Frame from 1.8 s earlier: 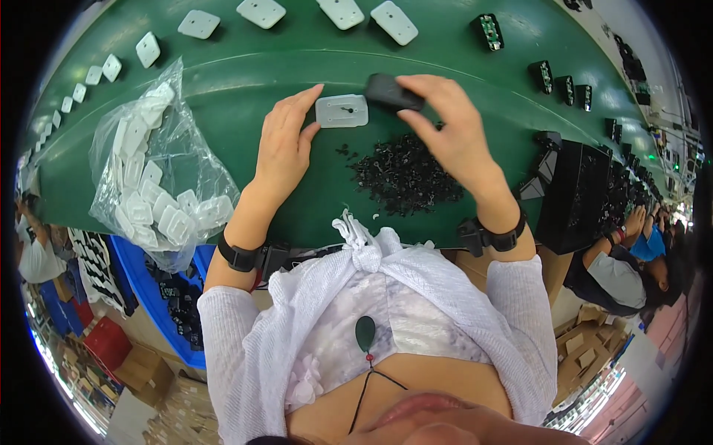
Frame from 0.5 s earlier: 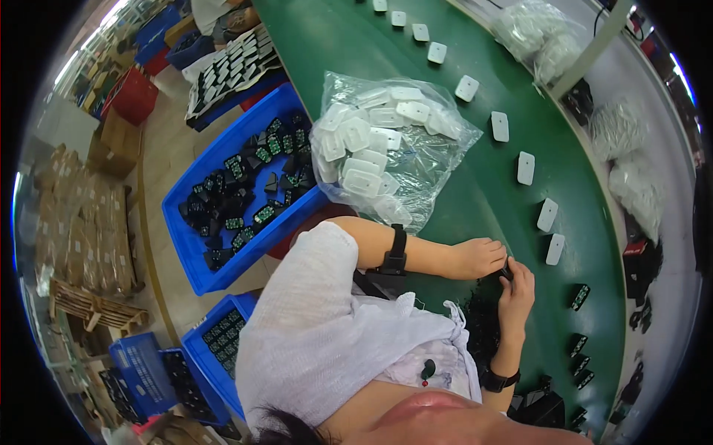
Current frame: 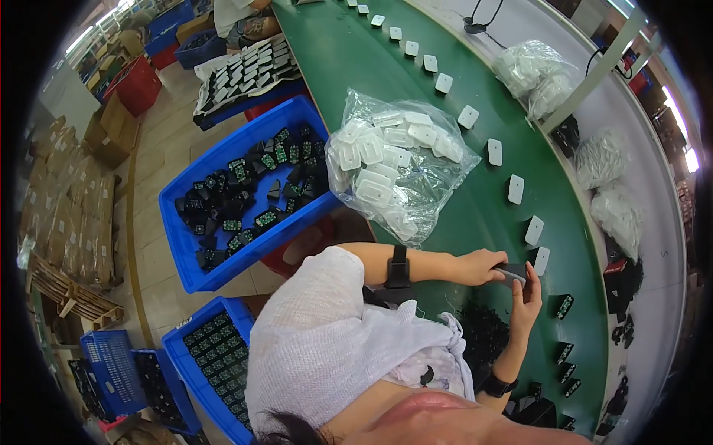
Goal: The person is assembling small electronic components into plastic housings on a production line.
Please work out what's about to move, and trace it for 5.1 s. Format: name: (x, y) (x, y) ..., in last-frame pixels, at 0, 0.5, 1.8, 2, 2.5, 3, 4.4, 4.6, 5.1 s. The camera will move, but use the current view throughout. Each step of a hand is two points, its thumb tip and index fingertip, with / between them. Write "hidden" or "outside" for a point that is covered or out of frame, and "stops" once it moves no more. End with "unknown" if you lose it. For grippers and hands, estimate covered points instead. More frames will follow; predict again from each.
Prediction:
white plastic cover: (509, 275) (508, 271) (550, 287) (550, 281) (560, 271) stops
black housing with circuit board: (513, 268) hidden (549, 279) stops
white plastic cover: hidden hidden hidden hidden hidden (442, 180) (473, 261) stops
black housing with circuit board: (563, 306) (563, 306) hidden hidden (569, 289) stops
left hand: (501, 276)/(502, 267) (497, 268)/(500, 259) (485, 269)/(493, 260) (464, 201)/(467, 193) (427, 143)/(439, 135) (437, 178)/(436, 174) (471, 257)/(477, 249) stops
right hand: (517, 279)/(526, 262) (519, 277)/(519, 260) (548, 288)/(551, 273) (549, 284)/(550, 268) (566, 291)/(571, 279) (550, 320)/(554, 318) (491, 307)/(495, 306) (474, 297)/(481, 293) (467, 300)/(473, 290)

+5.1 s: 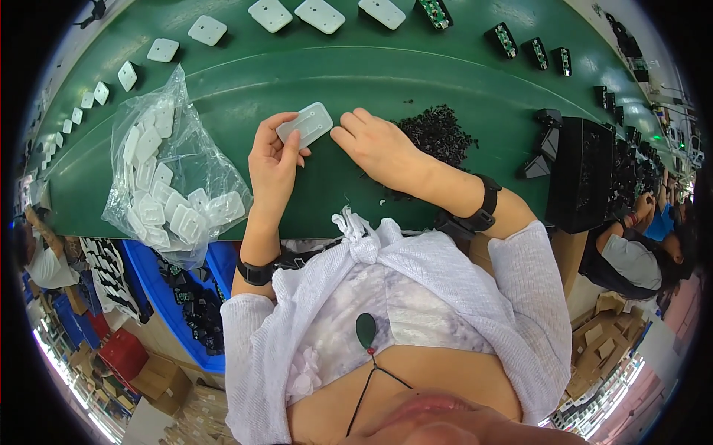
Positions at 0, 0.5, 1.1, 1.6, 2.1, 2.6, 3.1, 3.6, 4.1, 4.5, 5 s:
white plastic cover: (304, 126) (330, 116) (353, 108) (355, 104) (352, 108) (364, 112) (323, 110) (320, 100) (312, 111) (312, 110) (306, 112)
black housing with circuit board: (433, 13) (433, 13) (433, 13) (433, 13) (433, 13) (433, 13) (409, 1) (439, 64) (308, 103) stops
small black pin: hidden (368, 114) (358, 118) (351, 115) (353, 116) (354, 116) (320, 103) (323, 99) hidden hidden hidden
left hand: (295, 131)/(295, 115) (320, 126)/(327, 112) (350, 124)/(355, 109) (345, 122)/(345, 112) (346, 124)/(343, 123) (336, 119)/(346, 115) (318, 91)/(301, 80) (305, 118)/(308, 87) (287, 120)/(297, 89) (284, 121)/(297, 93) (284, 122)/(289, 91)
right hand: (356, 148)/(345, 138) (372, 115)/(372, 110) (368, 117)/(369, 111) (363, 114)/(368, 110) (358, 116)/(368, 110) (362, 119)/(382, 109) (402, 11)/outside (446, 76)/(445, 47) (337, 105)/(315, 87) stops

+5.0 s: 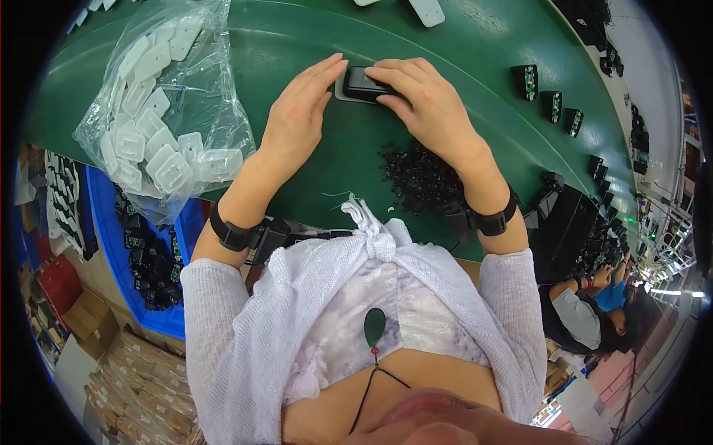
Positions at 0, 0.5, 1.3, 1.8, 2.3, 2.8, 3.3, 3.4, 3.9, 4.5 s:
white plastic cover: (353, 90) hidden hidden (361, 86) (361, 86) hidden hidden hidden (401, 83) (449, 20)
black housing with circuit board: (369, 83) (403, 76) (371, 114) (375, 133) (379, 79) (358, 87) (362, 89) (373, 86) (393, 62) (402, 40)
left hand: (322, 91)/(345, 62) (385, 97)/(374, 74) (374, 115)/(375, 81) (376, 123)/(383, 92) (315, 79)/(327, 52) (317, 102)/(350, 73) (334, 105)/(354, 76) (344, 99)/(355, 68) (382, 94)/(383, 84) (174, 77)/(162, 71)
right hand: (388, 95)/(375, 68) (420, 88)/(415, 54) (385, 126)/(363, 87) (400, 140)/(375, 101) (390, 89)/(386, 59) (375, 99)/(364, 72) (376, 95)/(367, 67) (379, 87)/(368, 59) (401, 81)/(401, 47) (448, 15)/outside

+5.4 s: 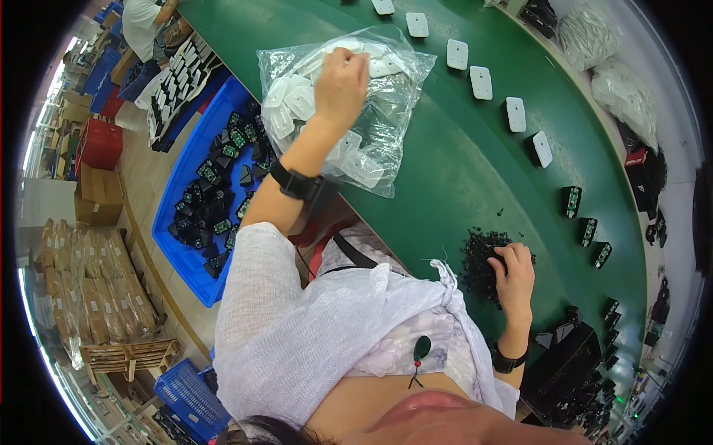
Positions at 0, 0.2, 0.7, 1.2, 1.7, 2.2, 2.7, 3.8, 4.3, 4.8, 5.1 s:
white plastic cover: hidden (452, 112) (503, 169) (512, 200) (509, 200) (513, 194) (513, 204) (477, 177) (484, 176) (500, 175) (509, 175)
black housing with circuit board: (570, 201) (570, 201) (570, 201) (570, 201) (570, 201) (570, 201) (570, 201) (552, 227) (508, 184) (498, 180) (501, 169)
small black pin: hidden hidden hidden (523, 201) (510, 203) (508, 195) (512, 205) hidden hidden hidden hidden
left hand: (368, 65)/(365, 61) (439, 108)/(439, 105) (495, 160)/(494, 158) (503, 197)/(517, 193) (500, 198)/(513, 191) (504, 198)/(504, 196) (505, 202)/(503, 203) (477, 188)/(490, 158) (463, 171)/(493, 157) (463, 183)/(492, 168) (483, 181)/(485, 163)
right hand: (492, 260)/(500, 251) (499, 251)/(503, 247) (510, 256)/(514, 252) (527, 210)/(528, 205) (513, 208)/(517, 205) (512, 201)/(516, 203) (516, 209)/(533, 204) (549, 232)/(565, 217) (508, 202)/(519, 178) (499, 198)/(504, 174) (506, 186)/(512, 157)

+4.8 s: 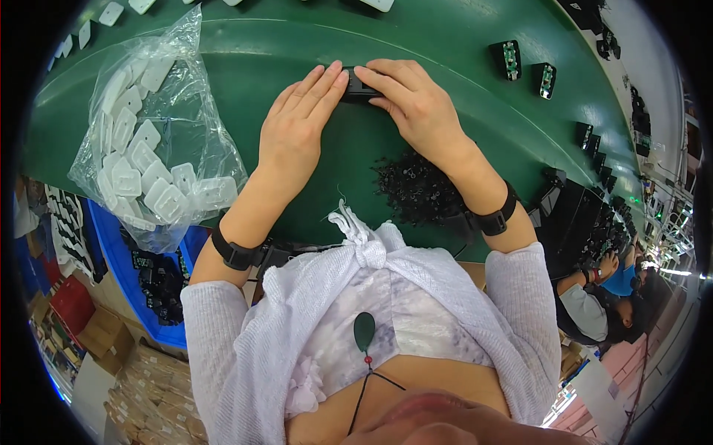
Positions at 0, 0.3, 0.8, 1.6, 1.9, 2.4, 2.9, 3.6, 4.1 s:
white plastic cover: (365, 73) (376, 64) (356, 81) (423, 8) (431, 8) (408, 5) stops
black housing with circuit board: (359, 85) (356, 68) (374, 44) hidden hidden hidden (386, 13) stops
white plastic cover: hidden hidden hidden hidden hidden hidden (162, 84) (200, 70) (382, 108)
left hand: (322, 110)/(344, 73) (345, 91)/(336, 68) (338, 98)/(331, 85) (125, 136)/(115, 108) (121, 122)/(111, 113) (168, 121)/(163, 110) (160, 103)/(145, 90) (198, 76)/(197, 65) (378, 123)/(394, 111)
right hand: (377, 99)/(363, 70) (374, 84)/(362, 43) (385, 63)/(383, 26) (423, 2)/outside outside (439, 176)/(446, 146) (429, 147)/(436, 141) (431, 130)/(428, 122) (403, 123)/(394, 121)

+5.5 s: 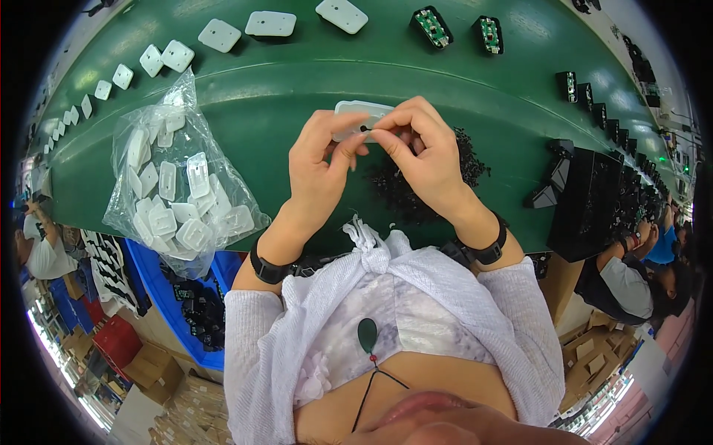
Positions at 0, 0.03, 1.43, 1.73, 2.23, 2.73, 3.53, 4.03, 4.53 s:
white plastic cover: (362, 119) (362, 121) (358, 123) (328, 106) (348, 100) (345, 113) (354, 89) (355, 89) (396, 32)
black housing with circuit board: (430, 28) (430, 28) (430, 28) (417, 18) (443, 87) (343, 102) (338, 88) (360, 46) (377, 18)
small black pin: (365, 128) (365, 128) (349, 121) (324, 100) (349, 98) hidden hidden hidden hidden
left hand: (359, 135)/(362, 122) (359, 135)/(362, 119) (333, 116)/(342, 112) (317, 82)/(316, 78) (335, 117)/(335, 88) (307, 119)/(325, 88) (340, 106)/(330, 90) (338, 119)/(336, 108) (174, 184)/(159, 181)
right hand: (378, 135)/(381, 128) (378, 134)/(382, 128) (369, 117)/(378, 98) (404, 24)/outside (449, 96)/(451, 67) (364, 104)/(347, 80) (359, 92)/(347, 62) (355, 84)/(352, 51) (391, 25)/(379, 10)

